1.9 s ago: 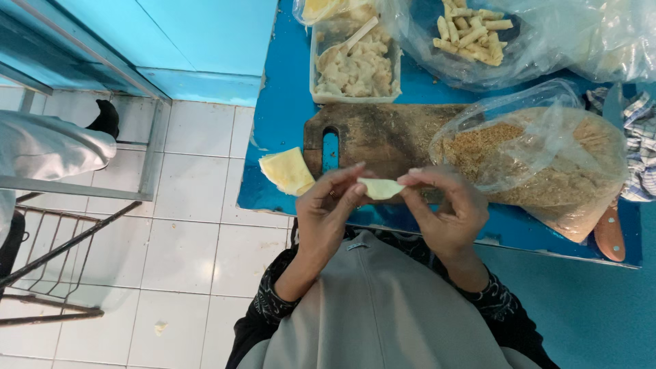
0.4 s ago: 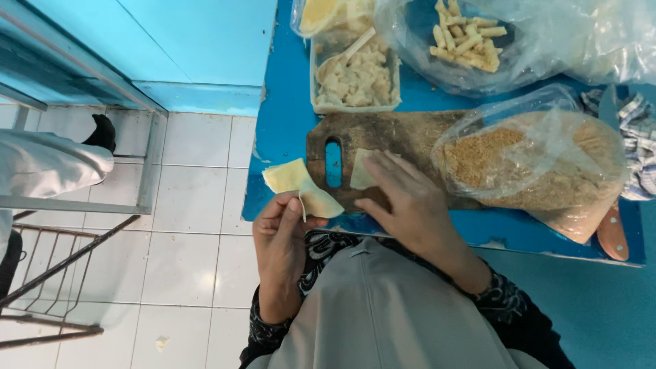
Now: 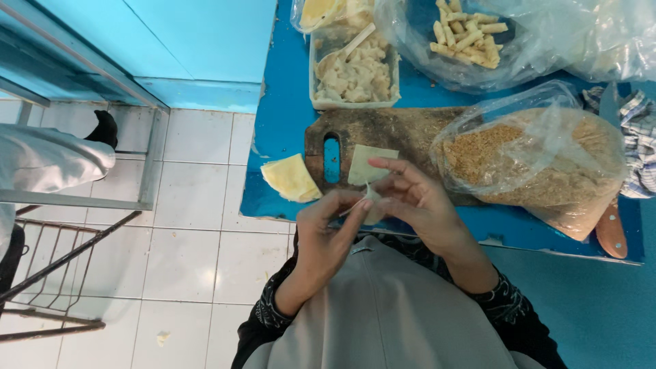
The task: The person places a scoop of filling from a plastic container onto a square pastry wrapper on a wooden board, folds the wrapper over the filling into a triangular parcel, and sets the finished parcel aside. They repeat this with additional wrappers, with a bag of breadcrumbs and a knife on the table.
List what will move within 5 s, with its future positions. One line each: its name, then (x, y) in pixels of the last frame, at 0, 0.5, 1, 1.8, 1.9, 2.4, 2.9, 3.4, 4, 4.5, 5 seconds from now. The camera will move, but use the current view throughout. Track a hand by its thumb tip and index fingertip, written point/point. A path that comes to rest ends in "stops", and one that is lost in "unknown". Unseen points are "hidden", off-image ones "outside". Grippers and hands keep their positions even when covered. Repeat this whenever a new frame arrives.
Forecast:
thin pale pastry wrapper: (371, 165) (371, 165) (371, 165) (371, 165) (371, 165) (371, 165) (371, 165) (364, 166) (357, 135) (362, 130) (362, 130)
thin pale pastry wrapper: (370, 203) (373, 181) (373, 178) (375, 182) (375, 182) (375, 182) (375, 182) (375, 182) (375, 182) (368, 174) (368, 152)
left hand: (366, 205)/(362, 201) (365, 181)/(354, 180) (360, 193)/(357, 180) (265, 175)/(266, 161) (263, 183)/(260, 173) (281, 196)/(273, 190) (302, 196)/(295, 192) (355, 189)/(346, 174) (361, 174)/(353, 161) (349, 168)/(347, 155) (353, 157)/(351, 147)
right hand: (380, 202)/(372, 162) (379, 175)/(382, 147) (385, 167)/(390, 141) (303, 197)/(301, 179) (302, 198)/(301, 184) (300, 202)/(301, 183) (304, 180)/(303, 172) (358, 142)/(370, 133) (364, 119)/(360, 110) (378, 170)/(386, 155) (375, 152)/(381, 136)

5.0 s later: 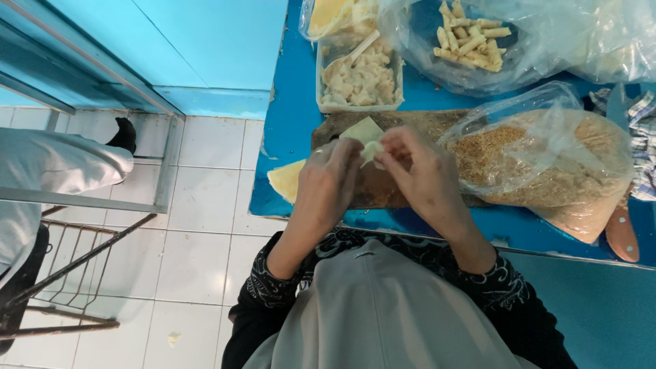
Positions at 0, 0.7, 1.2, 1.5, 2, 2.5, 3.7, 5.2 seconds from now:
thin pale pastry wrapper: hidden hidden hidden hidden hidden (301, 176) (379, 157) (372, 169)
left hand: (359, 160)/(357, 150) (361, 153)/(365, 135) (350, 159)/(353, 148) (360, 156)/(352, 143) (279, 200)/(267, 193) (309, 190)/(289, 174) (368, 166)/(373, 150) (349, 182)/(353, 172)
right hand: (380, 155)/(387, 139) (381, 146)/(386, 130) (384, 152)/(385, 145) (388, 145)/(393, 132) (314, 192)/(318, 185) (311, 184)/(315, 177) (403, 155)/(402, 142) (390, 173)/(380, 166)

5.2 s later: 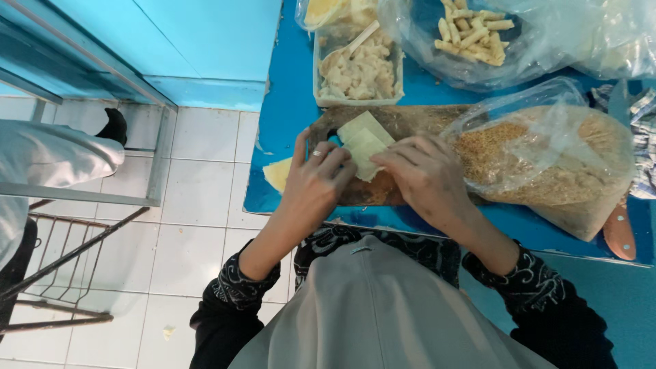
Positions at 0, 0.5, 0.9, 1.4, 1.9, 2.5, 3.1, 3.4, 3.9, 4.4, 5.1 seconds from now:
thin pale pastry wrapper: (364, 128) (364, 128) (364, 128) (364, 128) (364, 128) (364, 128) (368, 129) (382, 87) (375, 129) (414, 112) (376, 123)
thin pale pastry wrapper: (369, 164) (372, 166) (376, 166) (379, 168) (381, 169) (382, 170) (383, 171) (383, 169) (378, 172) stops
left hand: (346, 178)/(350, 167) (348, 195)/(353, 172) (366, 192)/(370, 165) (364, 179)/(365, 156) (367, 169)/(362, 152) (366, 175)/(361, 158) (366, 175)/(361, 160) (367, 174)/(363, 162) (363, 168)/(356, 155) (359, 137)/(360, 130) (360, 154)/(373, 135)
right hand: (388, 169)/(377, 161) (414, 173)/(398, 170) (421, 106)/(398, 89) (417, 87)/(411, 88) (413, 86)/(407, 91) (413, 154)/(374, 141) (413, 122)/(373, 116) (419, 101)/(397, 80) (408, 129)/(392, 113) (428, 104)/(434, 39) (375, 120)/(363, 97)

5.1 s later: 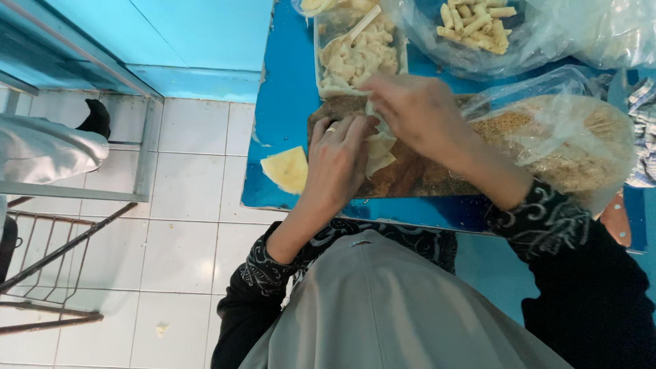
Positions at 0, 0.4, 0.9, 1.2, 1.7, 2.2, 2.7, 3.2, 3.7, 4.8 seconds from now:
thin pale pastry wrapper: (377, 113) (380, 121) (382, 118) (384, 124) (360, 113) (366, 115) stops
left hand: (360, 145)/(373, 125) (359, 146)/(359, 130) (363, 144)/(360, 132) (362, 148)/(365, 131) (363, 146)/(364, 135) (365, 142)/(367, 130) (361, 143)/(366, 126) (363, 133)/(358, 122) (356, 151)/(354, 135) (359, 159)/(360, 138)
right hand: (374, 111)/(362, 86) (369, 99)/(348, 88) (372, 97)/(353, 88) (374, 106)/(352, 95) (382, 126)/(381, 122) (384, 132)/(382, 123) (394, 112)/(385, 99) (372, 133)/(379, 105) (392, 109)/(383, 91) (408, 120)/(370, 99)

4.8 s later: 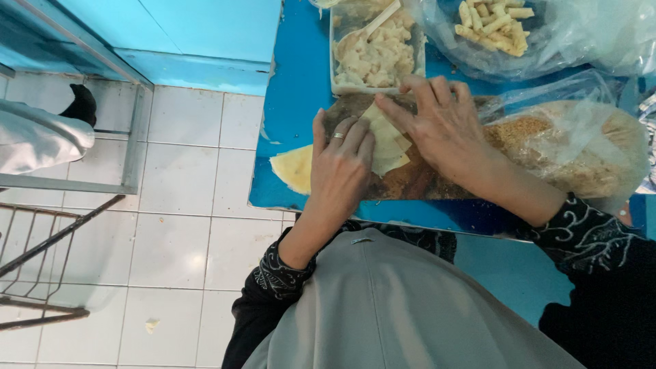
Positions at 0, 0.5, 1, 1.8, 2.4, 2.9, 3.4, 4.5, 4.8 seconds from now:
thin pale pastry wrapper: (390, 163) (390, 163) (371, 161) (370, 170) (379, 172) (382, 173) stops
left hand: (364, 158)/(367, 136) (357, 149)/(359, 144) (344, 159)/(336, 153) (343, 164)/(334, 159) (354, 169)/(347, 168) (368, 177)/(364, 163) (363, 181)/(362, 164) (368, 184)/(362, 166) (363, 178)/(357, 163)
right hand: (415, 119)/(379, 96) (433, 98)/(411, 81) (405, 185)/(384, 158) (461, 158)/(474, 146) (401, 174)/(403, 152) (403, 181)/(406, 158) (401, 187)/(409, 162) (423, 186)/(429, 168) (422, 198)/(418, 185)

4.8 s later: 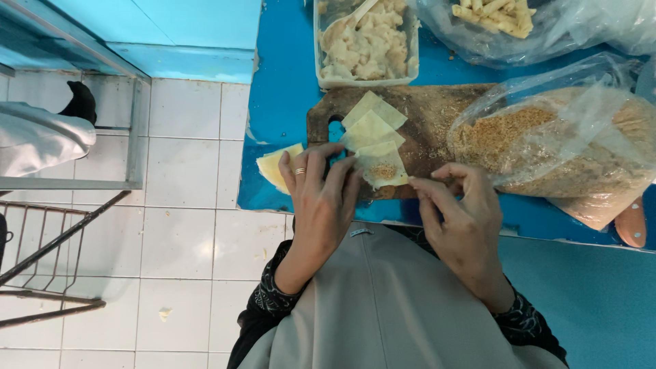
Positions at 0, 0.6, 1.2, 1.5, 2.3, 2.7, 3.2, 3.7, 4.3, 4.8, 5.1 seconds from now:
left hand: (358, 173)/(352, 159) (358, 170)/(355, 163) (359, 178)/(368, 158) (362, 182)/(367, 165) (371, 187)/(369, 176) (366, 176)/(366, 173) (371, 181)/(366, 177) (371, 173)/(366, 168) (377, 189)/(375, 176) (377, 186)/(375, 174) (371, 183)/(374, 170)
right hand: (421, 192)/(417, 178) (410, 190)/(405, 170) (394, 184)/(394, 170) (386, 184)/(383, 169) (388, 189)/(391, 181) (390, 180)/(390, 174) (388, 182)/(395, 176) (387, 182)/(391, 173) (391, 184)/(395, 175) (390, 174)/(391, 168) (389, 175)/(396, 168)

